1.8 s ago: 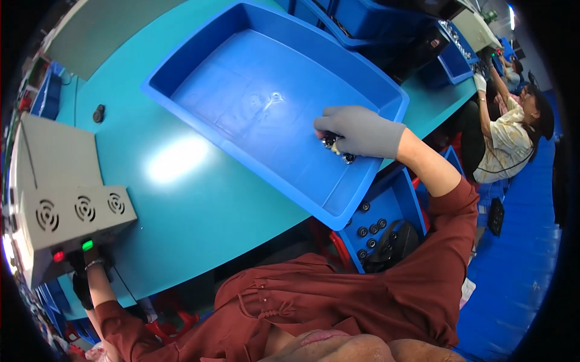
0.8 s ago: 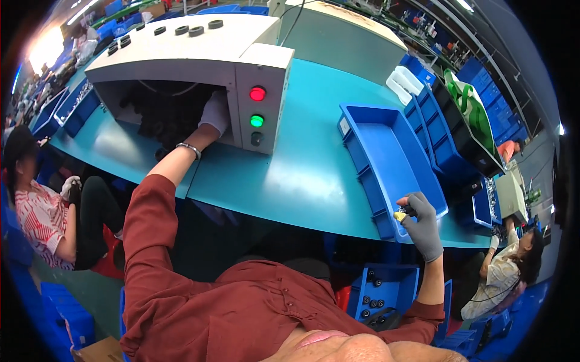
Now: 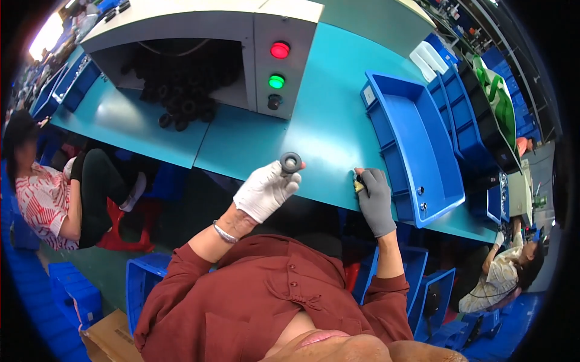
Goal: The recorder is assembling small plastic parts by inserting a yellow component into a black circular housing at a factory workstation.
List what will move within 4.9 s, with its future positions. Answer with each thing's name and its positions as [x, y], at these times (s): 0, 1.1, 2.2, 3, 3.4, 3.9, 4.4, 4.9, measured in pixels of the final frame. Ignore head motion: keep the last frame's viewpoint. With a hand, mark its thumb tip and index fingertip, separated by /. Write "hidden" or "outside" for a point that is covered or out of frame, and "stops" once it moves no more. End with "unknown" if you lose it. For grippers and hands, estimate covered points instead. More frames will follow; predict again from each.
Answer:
black rubber tire ring: [290, 163] [314, 189] [313, 204] [321, 197] [320, 200] [323, 207] [325, 207] [333, 212]
small chrome wheel hub: [357, 177] [361, 179] [328, 210] [343, 207] [343, 212] [340, 212] [335, 214] [331, 216]
left hand: [276, 162]/[292, 160] [322, 203]/[314, 177] [315, 220]/[312, 188] [308, 192]/[327, 193] [305, 193]/[325, 201] [311, 200]/[327, 207] [325, 212]/[328, 209] [325, 213]/[333, 212]
right hand: [364, 187]/[359, 173] [362, 188]/[362, 175] [330, 221]/[327, 203] [340, 217]/[345, 200] [343, 221]/[347, 206] [338, 221]/[345, 205] [330, 225]/[335, 208] [336, 226]/[341, 209]

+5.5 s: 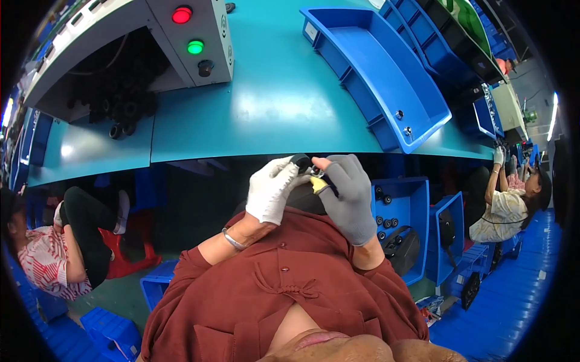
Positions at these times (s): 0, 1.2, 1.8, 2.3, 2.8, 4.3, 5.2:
black rubber tire ring: [302, 163] [301, 178] [293, 179] [298, 178] [294, 184] [310, 190] [305, 195]
small chrome wheel hub: [313, 170] [300, 180] [299, 180] [298, 181] hidden hidden [306, 195]
left hand: [292, 165]/[299, 159] [294, 178]/[296, 169] [288, 174]/[290, 170] [302, 185]/[300, 166] [301, 190]/[299, 177] [300, 187]/[308, 187] [295, 184]/[308, 189]
right hand: [323, 179]/[321, 159] [309, 190]/[313, 172] [295, 190]/[297, 177] [314, 193]/[313, 177] [310, 188]/[306, 181] [312, 199]/[312, 180] [307, 203]/[307, 184]

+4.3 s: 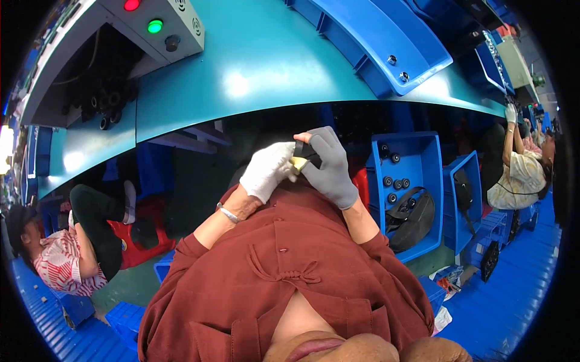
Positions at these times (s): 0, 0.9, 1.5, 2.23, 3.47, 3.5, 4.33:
left hand: [289, 147]/[300, 146] [284, 144]/[300, 148] [294, 151]/[292, 150] [303, 156]/[295, 148] [293, 150]/[297, 145] [295, 153]/[297, 148] [283, 147]/[291, 147]

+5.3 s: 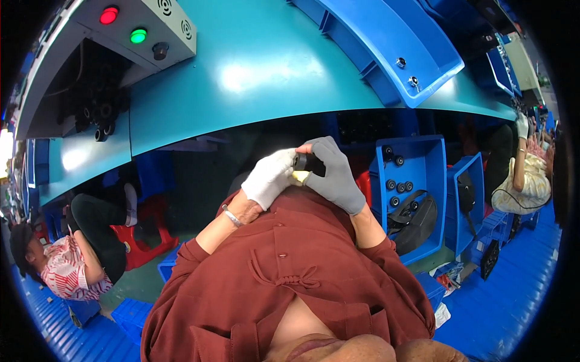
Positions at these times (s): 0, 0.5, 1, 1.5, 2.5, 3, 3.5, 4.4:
small chrome wheel hub: [297, 158] [298, 159] [298, 161] hidden hidden [306, 160] [307, 164] hidden
left hand: [298, 164]/[302, 159] [281, 149]/[302, 153] [282, 152]/[301, 154] [290, 158]/[295, 158] [297, 154]/[304, 158] [289, 145]/[305, 156] [302, 165]/[305, 157] [132, 65]/[128, 55]
right hand: [304, 173]/[303, 149] [297, 168]/[302, 149] [301, 168]/[303, 153] [302, 169]/[299, 148] [311, 168]/[306, 155] [313, 170]/[308, 155] [318, 169]/[308, 158] [438, 81]/[430, 68]

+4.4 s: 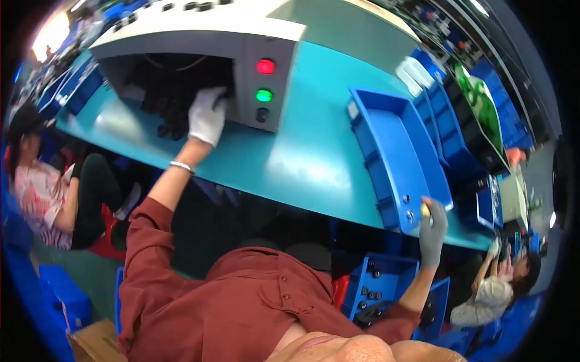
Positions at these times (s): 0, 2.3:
small chrome wheel hub: [407, 198] [381, 189]
left hand: [226, 101]/[227, 91] [225, 114]/[228, 104]
right hand: [427, 212]/[424, 202] [387, 196]/[386, 184]

